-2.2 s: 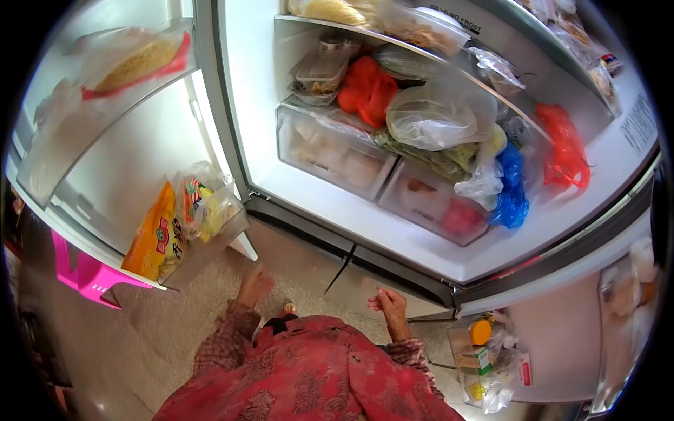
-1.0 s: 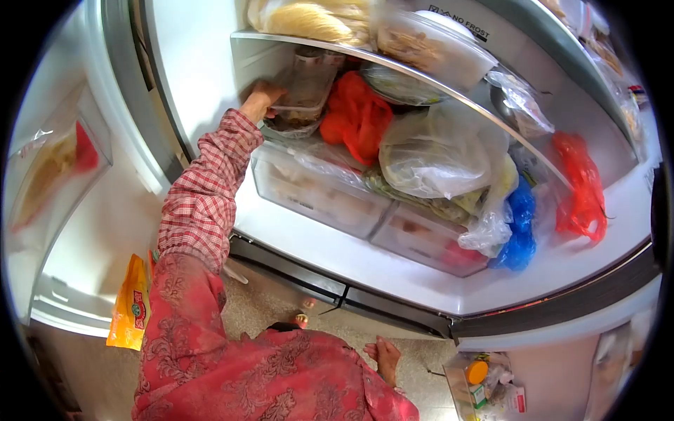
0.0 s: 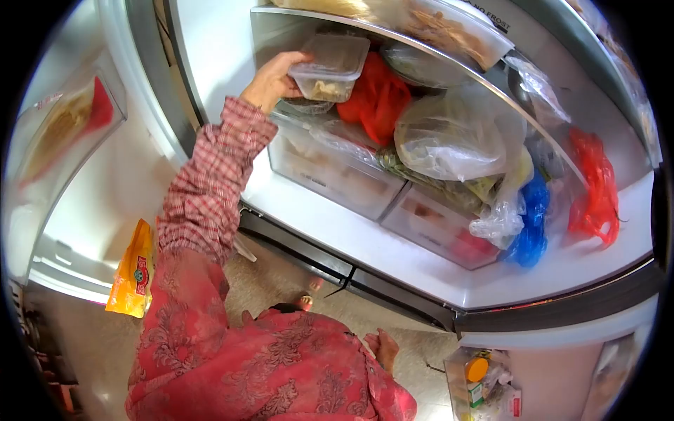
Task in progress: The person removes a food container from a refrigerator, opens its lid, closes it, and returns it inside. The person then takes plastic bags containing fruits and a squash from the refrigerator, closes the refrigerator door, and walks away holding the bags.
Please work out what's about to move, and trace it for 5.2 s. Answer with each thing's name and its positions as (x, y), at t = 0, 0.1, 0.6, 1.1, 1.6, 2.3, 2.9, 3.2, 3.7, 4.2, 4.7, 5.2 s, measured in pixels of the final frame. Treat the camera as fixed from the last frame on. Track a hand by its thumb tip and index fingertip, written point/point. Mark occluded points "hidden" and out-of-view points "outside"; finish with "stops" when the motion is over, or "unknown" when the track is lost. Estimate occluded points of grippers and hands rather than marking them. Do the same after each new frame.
clear plastic food container: (329, 76) (335, 95) (370, 265) (384, 258) (385, 252) (389, 257) (390, 262) (383, 264) (374, 278) (388, 306) (388, 311) (404, 301)
clear plastic container lid: (330, 56) (338, 76) (372, 262) (385, 255) (388, 250) (392, 257) (393, 262) (387, 264) (377, 278) (392, 307) (399, 317) (417, 307)
left hand: (310, 54)/(315, 59) (313, 84)/(319, 78) (356, 263)/(352, 254) (378, 247)/(374, 242) (375, 247)/(373, 225) (371, 285)/(387, 244) (367, 285)/(386, 249) (370, 273)/(374, 239) (353, 244)/(359, 253) (385, 283)/(398, 293) (385, 293)/(396, 300) (404, 292)/(409, 280)
right hand: (383, 331)/(377, 329) (386, 330)/(380, 328) (399, 300)/(395, 289) (394, 285)/(388, 281) (386, 276)/(380, 275) (393, 278)/(386, 278) (406, 280)/(398, 279) (414, 276)/(411, 271) (411, 292)/(409, 284) (430, 309)/(431, 297) (437, 309)/(436, 298) (424, 315)/(423, 306)

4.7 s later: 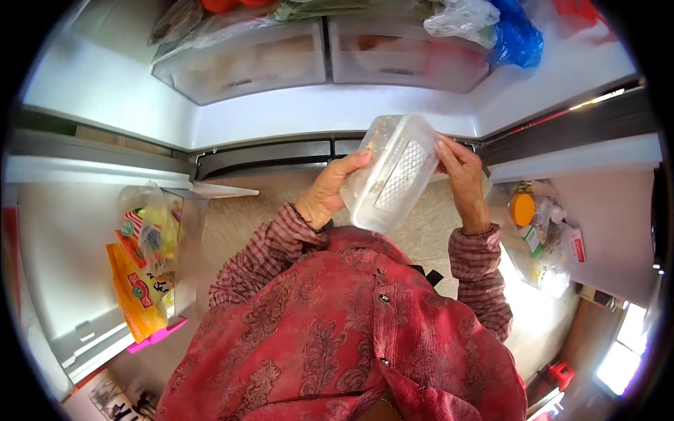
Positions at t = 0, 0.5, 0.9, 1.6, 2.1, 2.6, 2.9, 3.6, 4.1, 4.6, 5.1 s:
clear plastic food container: (383, 172) (394, 152) (400, 151) (409, 164) (380, 164) (377, 165) (381, 170) (370, 189) (371, 196) (374, 204) (378, 214)
clear plastic container lid: (398, 174) (414, 152) (421, 150) (421, 167) (391, 164) (378, 164) (383, 170) (373, 188) (374, 195) (376, 203) (381, 213)
left hand: (362, 151)/(384, 154) (379, 138)/(385, 122) (390, 138)/(391, 119) (383, 146)/(405, 147) (354, 145)/(378, 145) (343, 145)/(373, 143) (348, 148)/(378, 151) (343, 135)/(371, 141) (355, 126)/(382, 134) (366, 134)/(387, 147) (380, 176)/(383, 138)
right hand: (439, 145)/(433, 133) (428, 159)/(424, 149) (434, 158)/(428, 150) (463, 128)/(459, 114) (406, 112)/(402, 108) (406, 121)/(404, 117) (412, 125)/(404, 123) (381, 138)/(375, 138) (389, 136)/(386, 141) (395, 151)/(392, 142) (407, 165)/(410, 154)

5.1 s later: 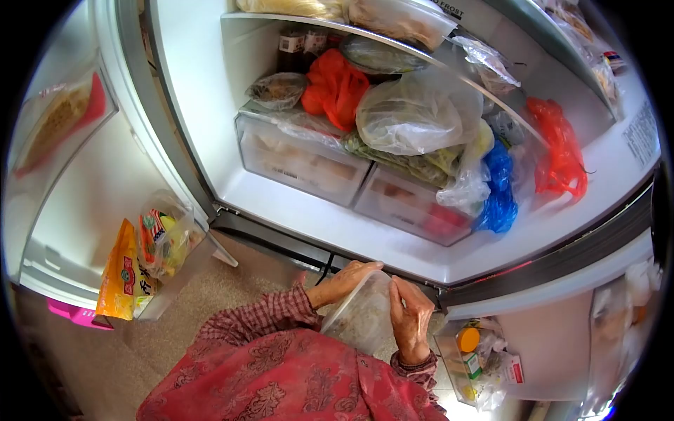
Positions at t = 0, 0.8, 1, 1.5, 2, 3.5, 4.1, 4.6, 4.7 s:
clear plastic food container: (361, 314) (365, 315) (364, 316) (373, 312) (378, 309) (375, 317) (380, 301) (371, 304) (373, 303)
clear plastic container lid: (363, 314) (367, 315) (366, 316) (375, 312) (380, 309) (377, 317) (379, 325) (446, 330) (455, 335)
left hand: (368, 290)/(381, 264) (376, 290)/(385, 274) (373, 284)/(378, 279) (375, 284)/(383, 271) (381, 290)/(395, 263) (377, 285)/(384, 268) (380, 266)/(389, 287) (369, 258)/(384, 269) (373, 262)/(383, 269)
right hand: (394, 285)/(398, 279) (403, 291)/(405, 287) (403, 294)/(407, 287) (418, 305)/(417, 297) (420, 309)/(422, 296) (419, 316)/(415, 306) (421, 322)/(418, 314) (481, 346)/(477, 341) (491, 353)/(488, 346)

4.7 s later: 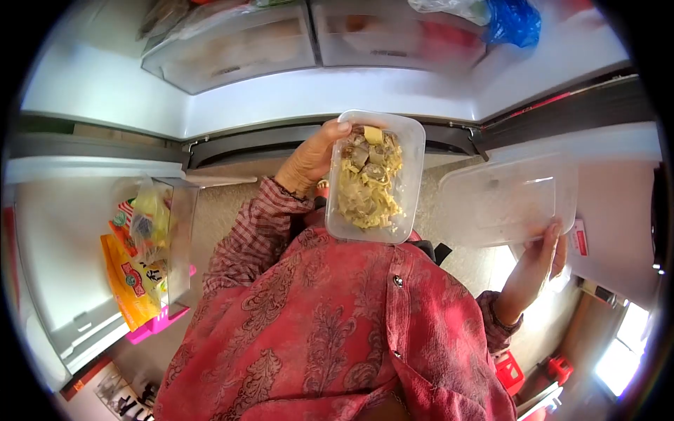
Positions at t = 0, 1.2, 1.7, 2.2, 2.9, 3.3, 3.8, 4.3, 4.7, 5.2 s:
clear plastic food container: (375, 177) (337, 81) (325, 91) (324, 106) (343, 132) (354, 146) (382, 169) (385, 180) (388, 178) (215, 47)
clear plastic container lid: (505, 201) (486, 179) (474, 177) (470, 179) (477, 178) (459, 179) (401, 173) (387, 177) (388, 176) (220, 42)
left hand: (348, 120)/(375, 123) (279, 30)/(301, 32) (264, 33)/(304, 36) (265, 46)/(307, 52) (298, 58)/(329, 69) (320, 67)/(347, 78) (376, 103)/(392, 119) (382, 118)/(401, 129) (378, 157)/(390, 139) (179, 46)/(192, 35)
right hand: (558, 230)/(552, 218) (531, 205)/(523, 195) (518, 195)/(511, 185) (511, 198)/(505, 189) (520, 192)/(514, 184) (514, 184)/(505, 177) (451, 155)/(448, 142) (432, 162)/(438, 146) (428, 157)/(427, 155) (433, 161)/(422, 156)

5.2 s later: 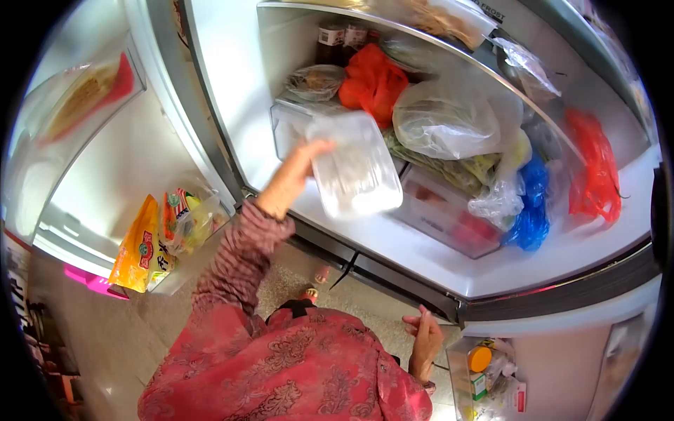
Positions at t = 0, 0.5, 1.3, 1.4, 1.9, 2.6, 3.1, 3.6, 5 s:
clear plastic food container: (354, 168) (340, 62) (325, 63) stops
clear plastic container lid: (355, 164) (343, 49) (326, 55) stops
red plastic bag of small brown fruits: (593, 168) (593, 168) (593, 168) (593, 168) (593, 168) (591, 161) (577, 184) (453, 296) (424, 307)
left hand: (332, 144)/(338, 139) (315, 40)/(313, 43) (301, 48)/(283, 49) (319, 50)/(304, 44) (543, 103)/(566, 101) (527, 79)/(549, 76) (527, 208)/(535, 189) (483, 247)/(491, 258) (420, 273)/(424, 275)
right hand: (428, 314)/(421, 308) (421, 326)/(411, 324) (418, 336)/(410, 335) (427, 332)/(420, 329) (625, 156)/(634, 158) (601, 157)/(604, 165) (605, 181)/(603, 178) (467, 316)/(471, 305) (473, 319)/(466, 311)

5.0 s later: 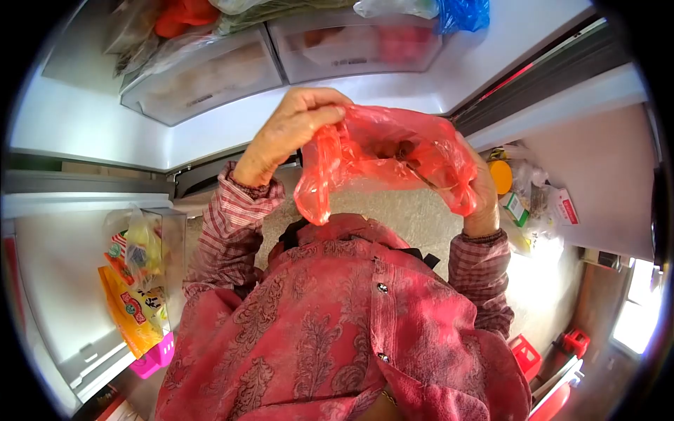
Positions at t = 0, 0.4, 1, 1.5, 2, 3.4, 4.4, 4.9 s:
red plastic bag of small brown fruits: (386, 153) (333, 118) (324, 115) (328, 121) (327, 121) (330, 126) (327, 122) (321, 122)
left hand: (344, 117)/(354, 116) (274, 70)/(288, 59) (299, 79)/(308, 73) (298, 99)/(304, 96) (297, 89)/(303, 89) (316, 115)/(311, 104) (309, 111)/(310, 104) (298, 108)/(301, 98)
right hand: (460, 135)/(444, 130) (418, 97)/(404, 90) (321, 147)/(313, 134) (347, 104)/(353, 107) (326, 117)/(320, 109) (334, 105)/(327, 109) (329, 113)/(320, 114) (325, 116)/(322, 119)

